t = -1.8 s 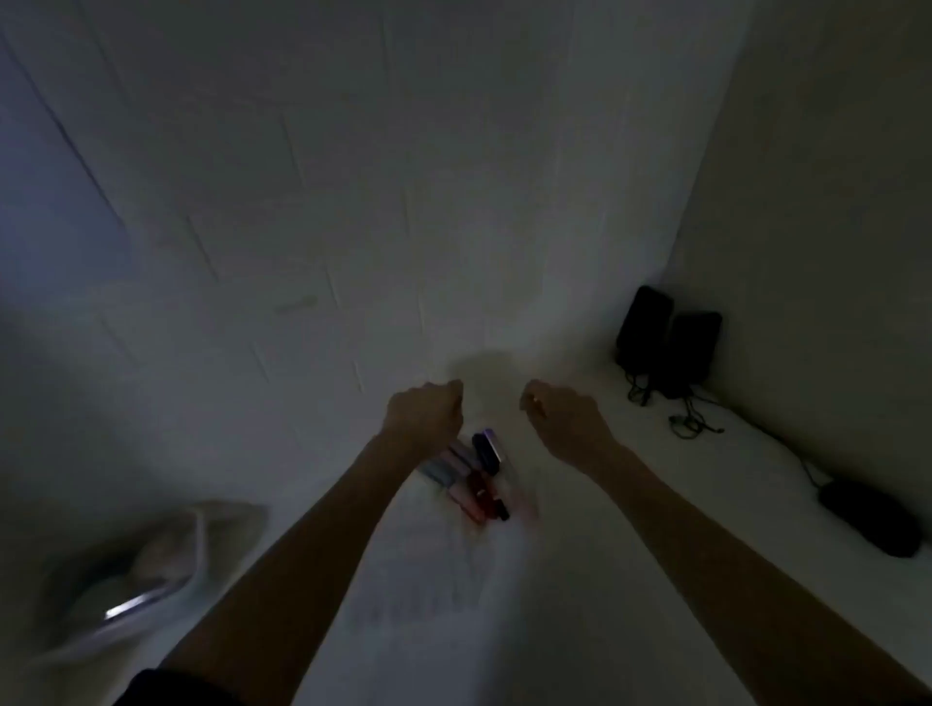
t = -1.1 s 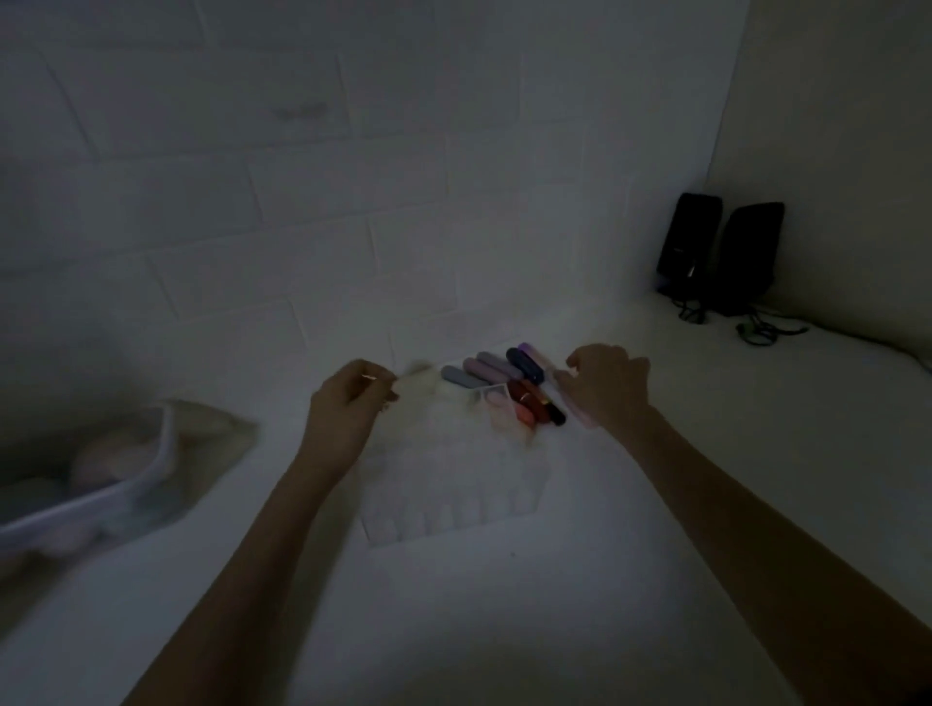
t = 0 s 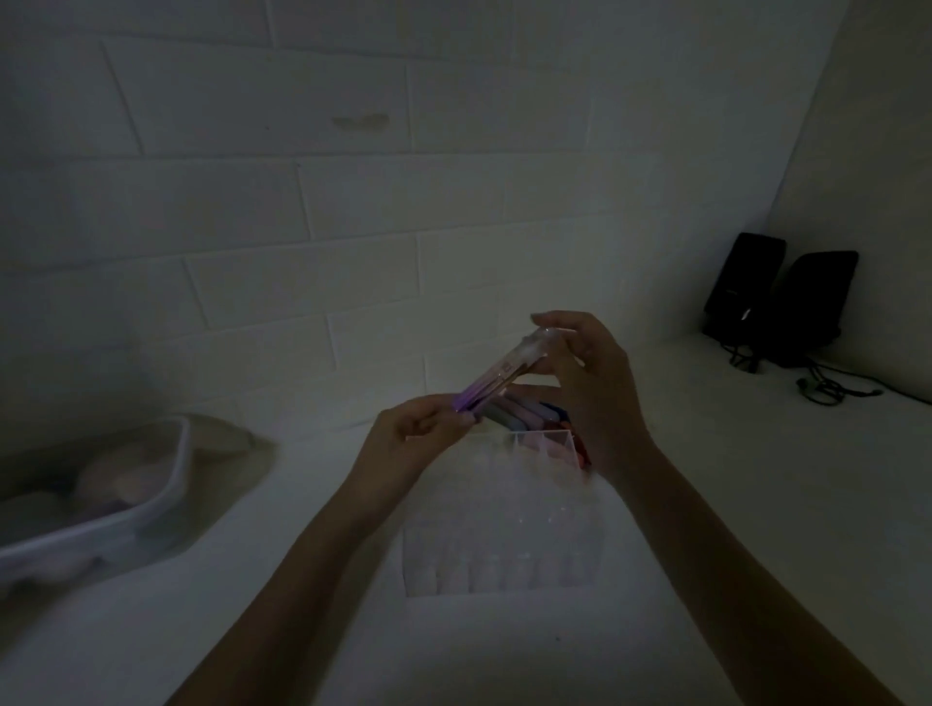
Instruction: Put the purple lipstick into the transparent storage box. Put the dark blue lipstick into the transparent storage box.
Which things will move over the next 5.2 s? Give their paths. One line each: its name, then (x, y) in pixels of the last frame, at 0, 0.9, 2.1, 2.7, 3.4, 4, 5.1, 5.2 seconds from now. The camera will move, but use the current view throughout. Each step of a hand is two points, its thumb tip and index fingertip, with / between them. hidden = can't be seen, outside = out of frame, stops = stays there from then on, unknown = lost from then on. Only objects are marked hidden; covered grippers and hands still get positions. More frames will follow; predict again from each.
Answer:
purple metallic lipstick: (499, 373) (450, 384) (420, 441) stops
dark blue lipstick: (542, 409) (542, 409) (542, 409) (542, 409) (556, 407) (554, 369) (455, 434) (451, 443)
left hand: (476, 416)/(482, 406) (420, 418)/(440, 408) (433, 446)/(448, 417) (440, 470)/(454, 431) (442, 495)/(459, 443) (438, 468)/(458, 416) (429, 438)/(438, 394) (427, 442)/(437, 395)
right hand: (549, 332)/(535, 323) (451, 392)/(471, 345) (632, 401)/(634, 389) (612, 395)/(612, 390) (581, 409)/(581, 407) (573, 374)/(576, 366) (455, 416)/(449, 392) (450, 427)/(447, 390)

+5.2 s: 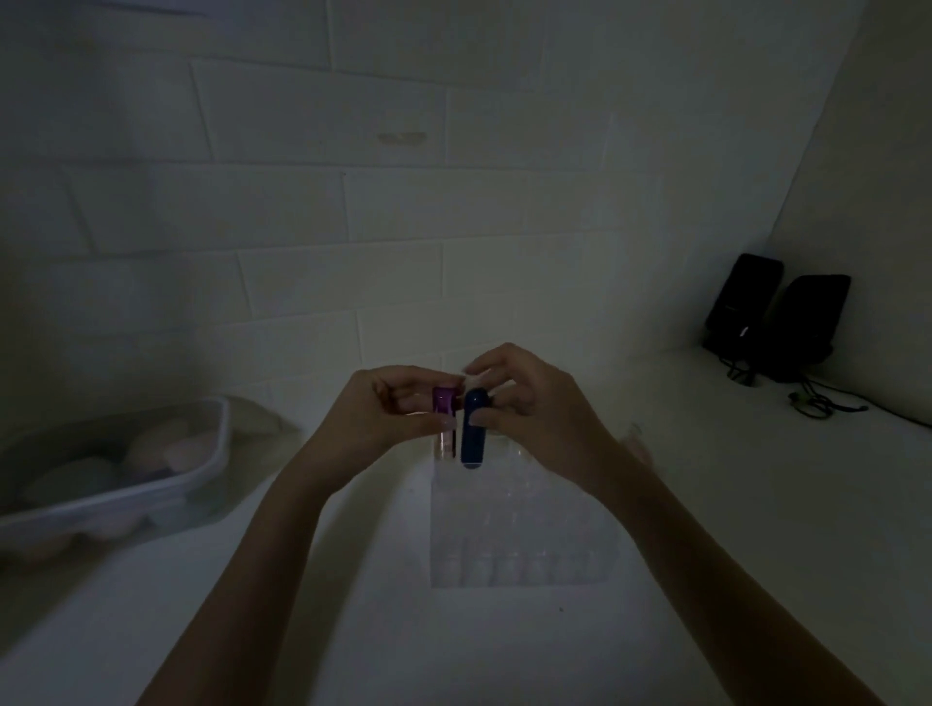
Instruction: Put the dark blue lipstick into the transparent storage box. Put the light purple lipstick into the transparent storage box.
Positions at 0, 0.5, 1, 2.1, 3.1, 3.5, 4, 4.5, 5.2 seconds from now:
dark blue lipstick: (473, 428) (472, 449) stops
light purple lipstick: (540, 404) (540, 404) (540, 404) (464, 354) (452, 352) (470, 357) (509, 400) (500, 449) (500, 448)
left hand: (452, 427)/(463, 385) (452, 442)/(465, 388) (444, 469)/(470, 430) (436, 378)/(444, 332) (427, 372)/(425, 336) (431, 395)/(444, 366) (423, 395)/(433, 360) (428, 402)/(440, 374) (399, 391)/(412, 374)
right hand: (472, 415)/(472, 380) (475, 442)/(487, 412) (576, 360)/(577, 367) (499, 346)/(491, 327) (492, 338)/(471, 337) (498, 333)/(477, 313) (517, 371)/(518, 359) (501, 431)/(499, 414) (573, 367)/(561, 363)

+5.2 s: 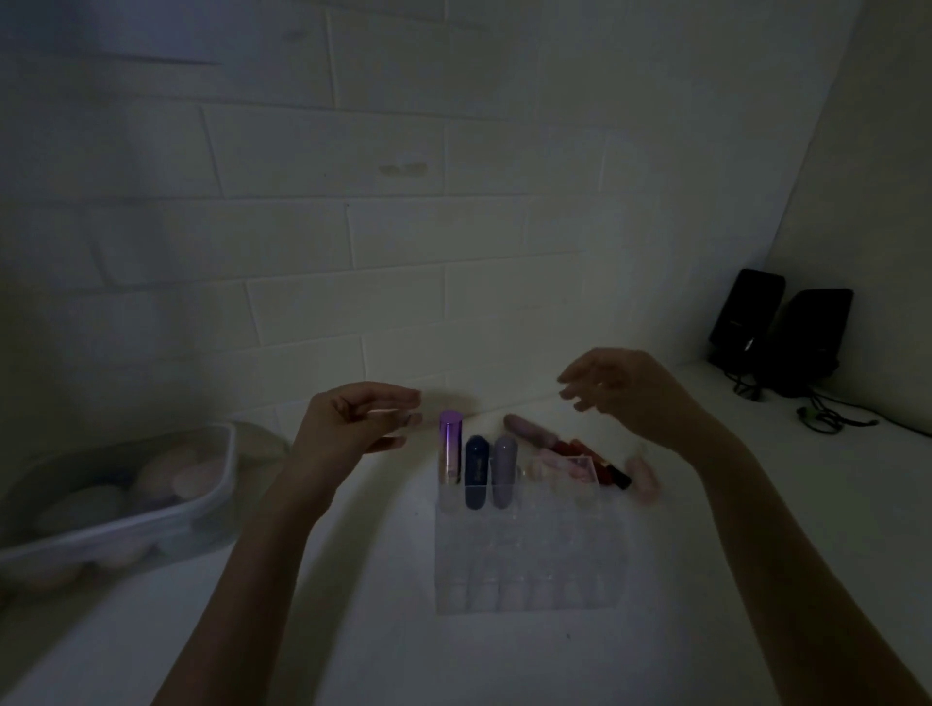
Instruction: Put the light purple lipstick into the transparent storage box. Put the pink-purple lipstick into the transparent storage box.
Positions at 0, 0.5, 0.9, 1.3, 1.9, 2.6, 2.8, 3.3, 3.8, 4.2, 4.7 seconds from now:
pink-purple lipstick: (530, 431) (527, 427) (483, 383) (461, 391) (472, 377) (486, 375) (555, 402) (529, 470) stops
left hand: (403, 414)/(416, 397) (419, 439)/(435, 428) (414, 385)/(422, 355) (420, 395)/(421, 377) (437, 417)/(444, 376) (443, 425)/(453, 396) (433, 418)/(444, 390) (460, 442)/(453, 390) (461, 471)/(471, 417) (454, 460)/(464, 422) (446, 411)/(454, 400)
right hand: (575, 387)/(563, 383) (506, 415)/(553, 439) (492, 398)/(495, 391) (491, 383)/(467, 378) (494, 378)/(494, 328) (516, 352)/(507, 328) (565, 382)/(554, 353) (528, 454)/(518, 436) (527, 410)/(517, 403) (481, 436)/(463, 448) (476, 396)/(474, 390)

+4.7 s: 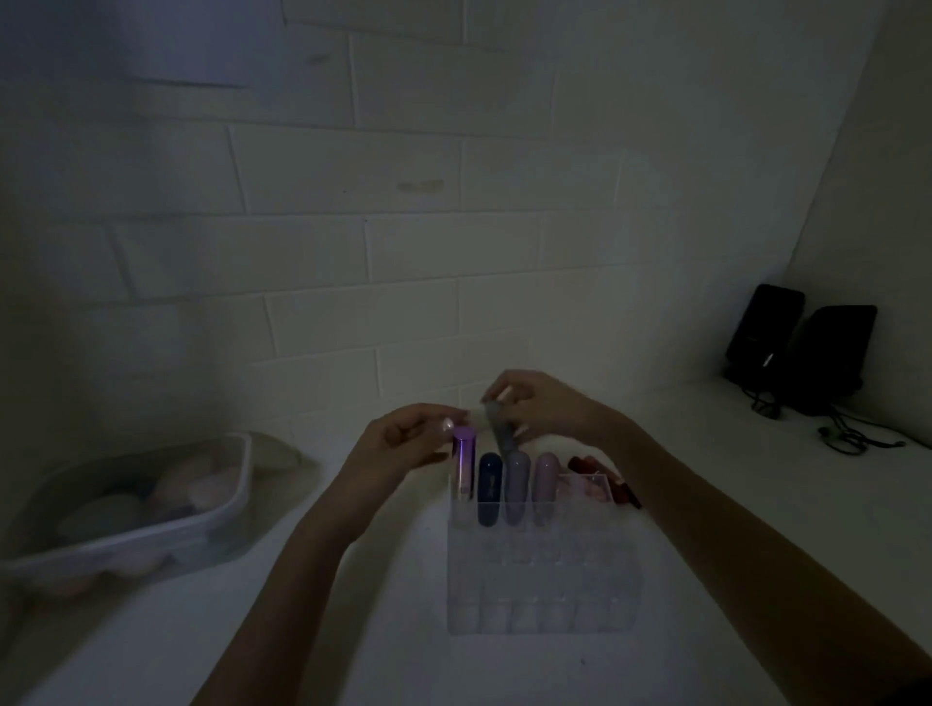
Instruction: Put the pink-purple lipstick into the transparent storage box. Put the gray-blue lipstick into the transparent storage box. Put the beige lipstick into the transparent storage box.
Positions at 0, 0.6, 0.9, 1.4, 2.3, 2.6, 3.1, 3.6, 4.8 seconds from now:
gray-blue lipstick: (499, 425) (466, 393) (468, 401) (445, 413) (590, 447) (570, 474) (577, 493) stops
left hand: (459, 427)/(467, 415) (438, 410)/(434, 378) (441, 416)/(439, 379) (426, 397)/(430, 388) (469, 422)/(467, 410) (476, 434)/(472, 422) (471, 490)/(477, 497) (453, 468)/(457, 486) (431, 380)/(449, 369)
right hand: (489, 410)/(486, 404) (494, 412)/(508, 386) (490, 417)/(496, 385) (461, 433)/(457, 385) (586, 433)/(593, 408) (570, 463)/(574, 442) (610, 461)/(606, 463) (587, 485)/(587, 475) (593, 398)/(582, 393)

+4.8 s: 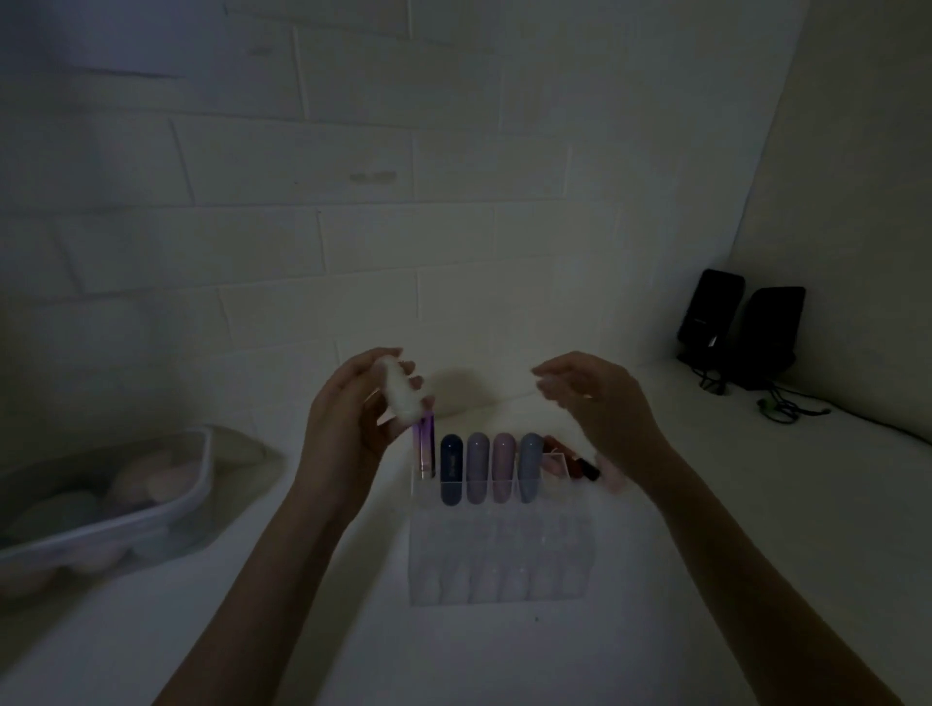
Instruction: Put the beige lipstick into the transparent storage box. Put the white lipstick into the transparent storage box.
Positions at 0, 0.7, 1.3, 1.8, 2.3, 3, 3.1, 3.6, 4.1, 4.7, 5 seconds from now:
beige lipstick: hidden hidden (502, 394) (499, 394) (542, 389) (568, 465) (471, 440) stops
transparent storage box: (501, 531) (501, 531) (501, 531) (501, 531) (501, 531) (501, 531) (501, 531) (504, 535) (471, 554) (402, 566) (411, 557)
left hand: (388, 364)/(404, 353) (426, 468)/(438, 476) (458, 411)/(477, 380) (474, 442)/(484, 382) (449, 403)/(467, 376) (392, 392)/(405, 398) (393, 394)/(409, 399) (434, 491)/(452, 492) (391, 518)/(409, 509) (306, 560)/(314, 525) (317, 553)/(323, 531)
right hand: (544, 378)/(534, 373) (540, 467)/(547, 469) (513, 394)/(494, 365) (513, 386)/(502, 343) (558, 361)/(539, 340) (554, 448)/(537, 433) (565, 439)/(546, 412) (605, 439)/(596, 428) (582, 454)/(584, 441) (608, 435)/(595, 418) (630, 438)/(631, 436)

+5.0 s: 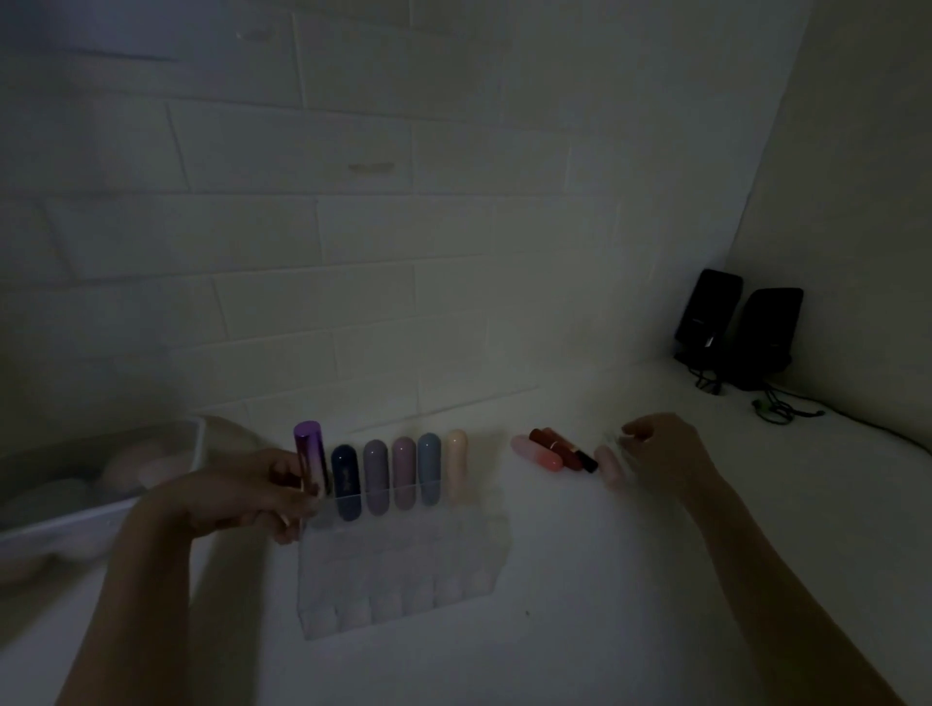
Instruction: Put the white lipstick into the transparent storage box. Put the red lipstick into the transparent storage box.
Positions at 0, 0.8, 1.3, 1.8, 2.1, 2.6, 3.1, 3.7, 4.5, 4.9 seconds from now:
white lipstick: hidden (486, 401) (460, 421) (447, 417) (426, 431) (371, 478) (401, 470) stops
transparent storage box: (402, 550) (444, 510) (444, 510) (444, 510) (444, 510) (444, 510) (447, 510) (408, 522) (466, 502) (478, 503)
left hand: (307, 544)/(314, 522) (371, 428)/(363, 420) (426, 450)/(442, 418) (414, 457)/(420, 434) (367, 413)/(374, 420) (331, 413)/(347, 418) (365, 460)/(376, 461) (334, 454)/(345, 472) (388, 432)/(412, 455) (400, 444)/(434, 442)
right hand: (625, 436)/(625, 434) (512, 385)/(487, 388) (471, 402)/(481, 401) (470, 390)/(453, 377) (443, 404)/(446, 378) (384, 450)/(373, 443) (494, 441)/(469, 431) (461, 448)/(444, 453) (570, 499)/(580, 477) (558, 446)/(575, 453)

